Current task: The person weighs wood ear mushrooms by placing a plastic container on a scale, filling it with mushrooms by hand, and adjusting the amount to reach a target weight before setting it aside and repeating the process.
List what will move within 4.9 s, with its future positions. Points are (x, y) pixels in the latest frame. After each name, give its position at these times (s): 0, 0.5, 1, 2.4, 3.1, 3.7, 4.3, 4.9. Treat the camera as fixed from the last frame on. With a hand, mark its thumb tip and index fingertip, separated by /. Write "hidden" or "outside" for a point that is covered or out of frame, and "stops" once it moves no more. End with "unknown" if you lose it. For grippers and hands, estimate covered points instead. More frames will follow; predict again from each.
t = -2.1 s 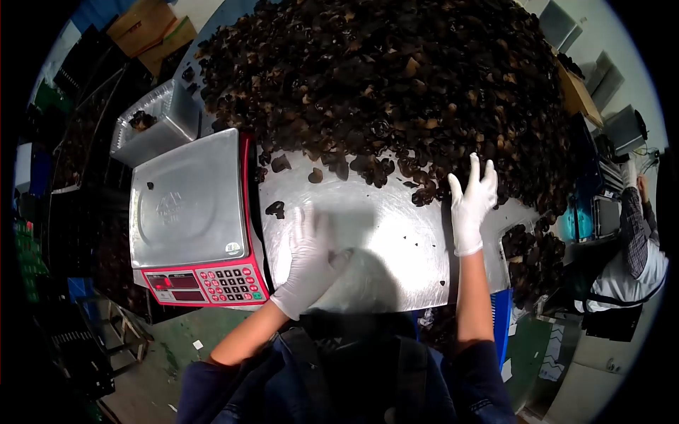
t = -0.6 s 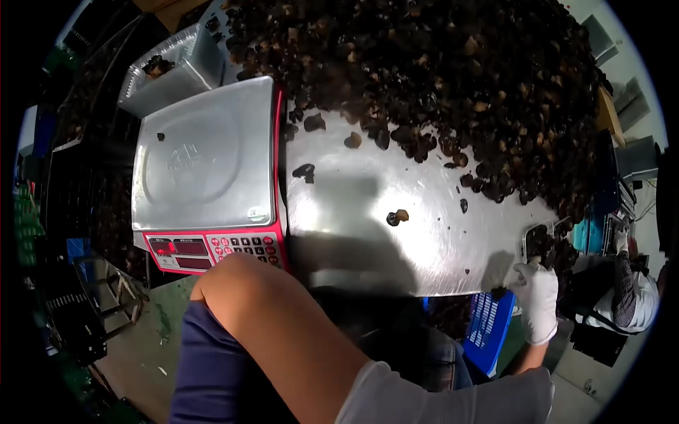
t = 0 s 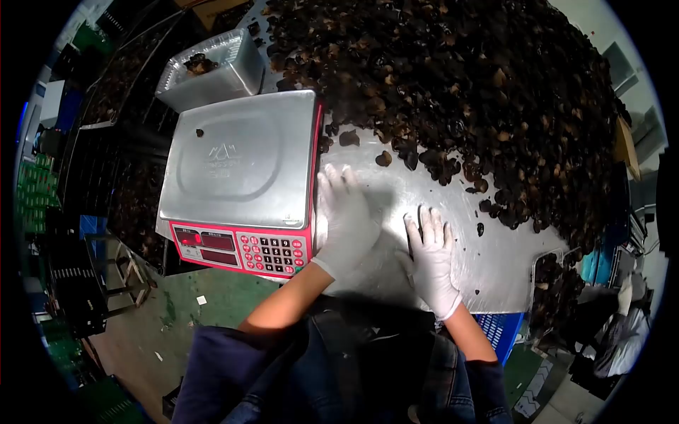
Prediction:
small bunch of wood ear mushrooms: hidden hidden (443, 202) (429, 221) (431, 221) (423, 220) (430, 223) (430, 223)
left hand: (370, 204)/(345, 169) (389, 235)/(397, 218) (375, 228)/(377, 209) (401, 178)/(404, 174) (414, 229)/(416, 194) (371, 222)/(352, 184) (416, 200)/(421, 163) (420, 205)/(428, 192)
right hand: (403, 252)/(412, 217) (442, 173)/(444, 162) (454, 210)/(460, 186) (460, 214)/(467, 195) (477, 223)/(479, 214) (510, 301)/(512, 297) (468, 202)/(467, 190) (495, 292)/(507, 268)

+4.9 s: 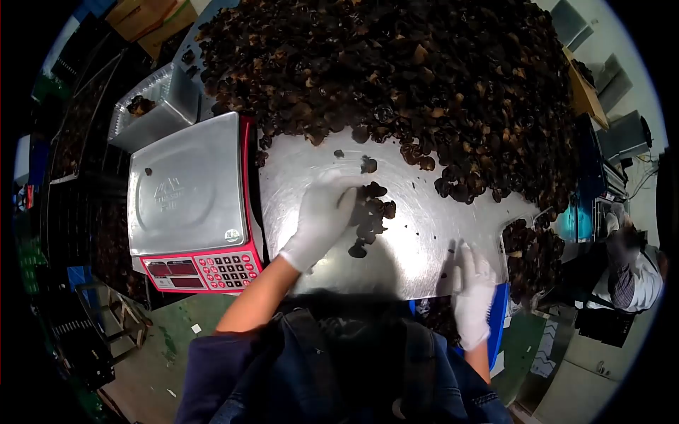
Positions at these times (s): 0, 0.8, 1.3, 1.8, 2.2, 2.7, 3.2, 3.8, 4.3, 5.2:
small bunch of wood ear mushrooms: (370, 215) (365, 222) (378, 240) (375, 237) (381, 236) (383, 232) (389, 240) (389, 240) (389, 240) (395, 230)
left hand: (355, 199)/(362, 185) (335, 176)/(339, 154) (367, 194)/(369, 179) (452, 235)/(469, 221) (366, 224)/(356, 180) (373, 195)/(374, 163) (400, 167)/(394, 160) (397, 169)/(392, 168) (393, 161)/(391, 159) (387, 173)/(391, 165)
right hand: (459, 271)/(467, 245) (406, 270)/(431, 237) (462, 284)/(488, 268) (422, 220)/(435, 198) (404, 231)/(413, 208) (416, 212)/(416, 197) (442, 177)/(442, 166) (454, 179)/(463, 165) (448, 186)/(453, 176) (460, 196)/(464, 183)

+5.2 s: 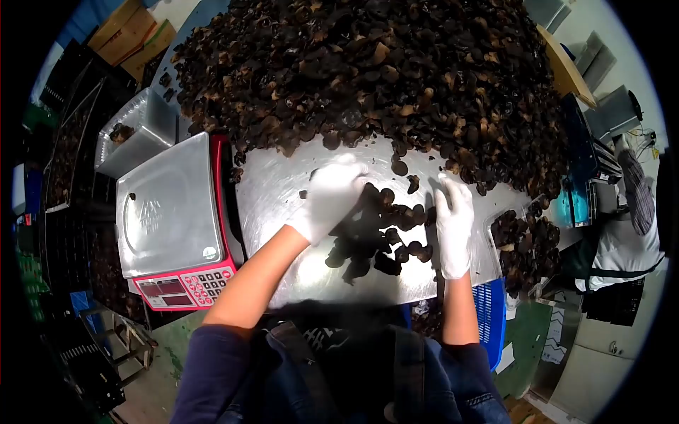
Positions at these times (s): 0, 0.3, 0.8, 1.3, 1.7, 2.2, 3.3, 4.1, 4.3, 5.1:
small bunch of wood ear mushrooms: (373, 235) (374, 236) (375, 245) (369, 231) (372, 222) (367, 235) stops
left hand: (358, 178)/(362, 170) (357, 201)/(365, 193) (398, 212)/(401, 207) (437, 297)/(441, 292) (380, 265)/(377, 263) (400, 224)/(401, 218) (447, 302)/(462, 278) (307, 242)/(307, 225) (303, 225)/(291, 195) (348, 171)/(345, 165)
right hand: (439, 194)/(442, 180) (427, 204)/(427, 186) (430, 229)/(431, 205) (491, 263)/(491, 254) (418, 256)/(423, 240) (438, 241)/(443, 229) (403, 254)/(420, 234) (436, 278)/(444, 265) (434, 313)/(475, 277) (400, 162)/(412, 151)

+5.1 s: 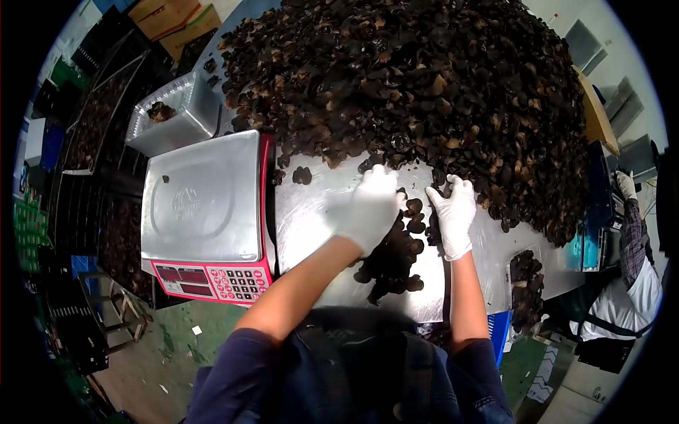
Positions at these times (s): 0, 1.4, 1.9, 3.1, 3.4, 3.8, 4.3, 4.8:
small bunch of wood ear mushrooms: (395, 254) (383, 263) (420, 266) stops
left hand: (392, 193)/(389, 187) (373, 241)/(380, 228) (371, 238)/(375, 230) (408, 157)/(402, 140) (399, 198)/(401, 193) (396, 186)/(392, 181) (401, 169)/(395, 160) (381, 206)/(376, 208)
right hand: (437, 190)/(449, 181) (382, 265)/(386, 230) (402, 223)/(417, 189) (462, 230)/(462, 222) (449, 208)/(461, 186) (439, 202)/(446, 188) (458, 189)/(476, 167) (476, 216)/(478, 204)

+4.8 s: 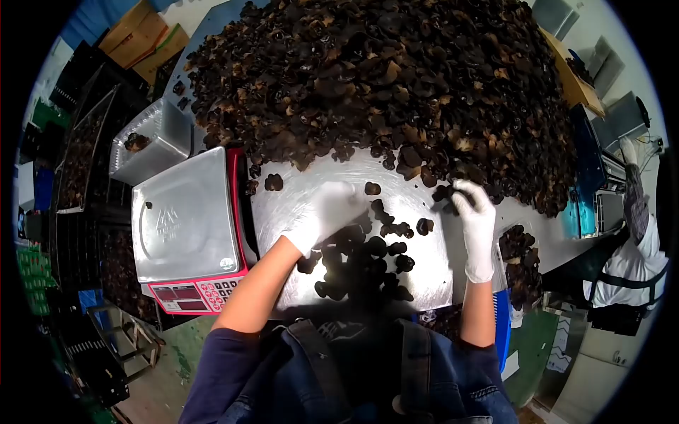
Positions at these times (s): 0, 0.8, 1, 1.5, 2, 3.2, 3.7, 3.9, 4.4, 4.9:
small bunch of wood ear mushrooms: (359, 267) (359, 267) (359, 267) (359, 267) (359, 267) (359, 267) (359, 267) (359, 267) (385, 261) (372, 260)
left hand: (353, 201)/(349, 204) (412, 176)/(410, 147) (406, 160)/(408, 153) (384, 202)/(386, 199) (398, 214)/(390, 208) (409, 173)/(409, 162) (389, 206)/(392, 208) (411, 187)/(412, 177) (410, 190)/(409, 187) (408, 228)/(409, 218)
right hand: (451, 199)/(453, 185) (431, 216)/(438, 200) (451, 189)/(461, 172) (435, 215)/(440, 199) (457, 193)/(455, 187) (432, 221)/(438, 212) (448, 196)/(445, 198) (449, 230)/(449, 222) (428, 233)/(438, 212) (406, 243)/(407, 232)

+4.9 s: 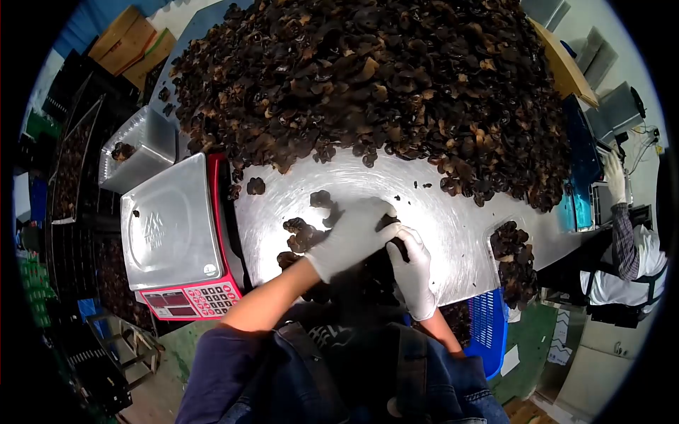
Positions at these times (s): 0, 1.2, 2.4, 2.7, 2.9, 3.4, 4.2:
small bunch of wood ear mushrooms: (348, 265) (352, 262) (347, 235) (351, 244) stops
left hand: (392, 229)/(392, 218) (396, 245)/(397, 234) (347, 320)/(352, 292) (124, 177)/(126, 147) (124, 167)/(130, 158) (124, 164)/(127, 160) (131, 221)/(129, 216)
right hand: (391, 244)/(391, 233) (440, 318)/(473, 297) (359, 285)/(385, 250) (425, 261)/(443, 239) (431, 258)/(443, 238) (434, 252)/(442, 235) (422, 252)/(431, 235)

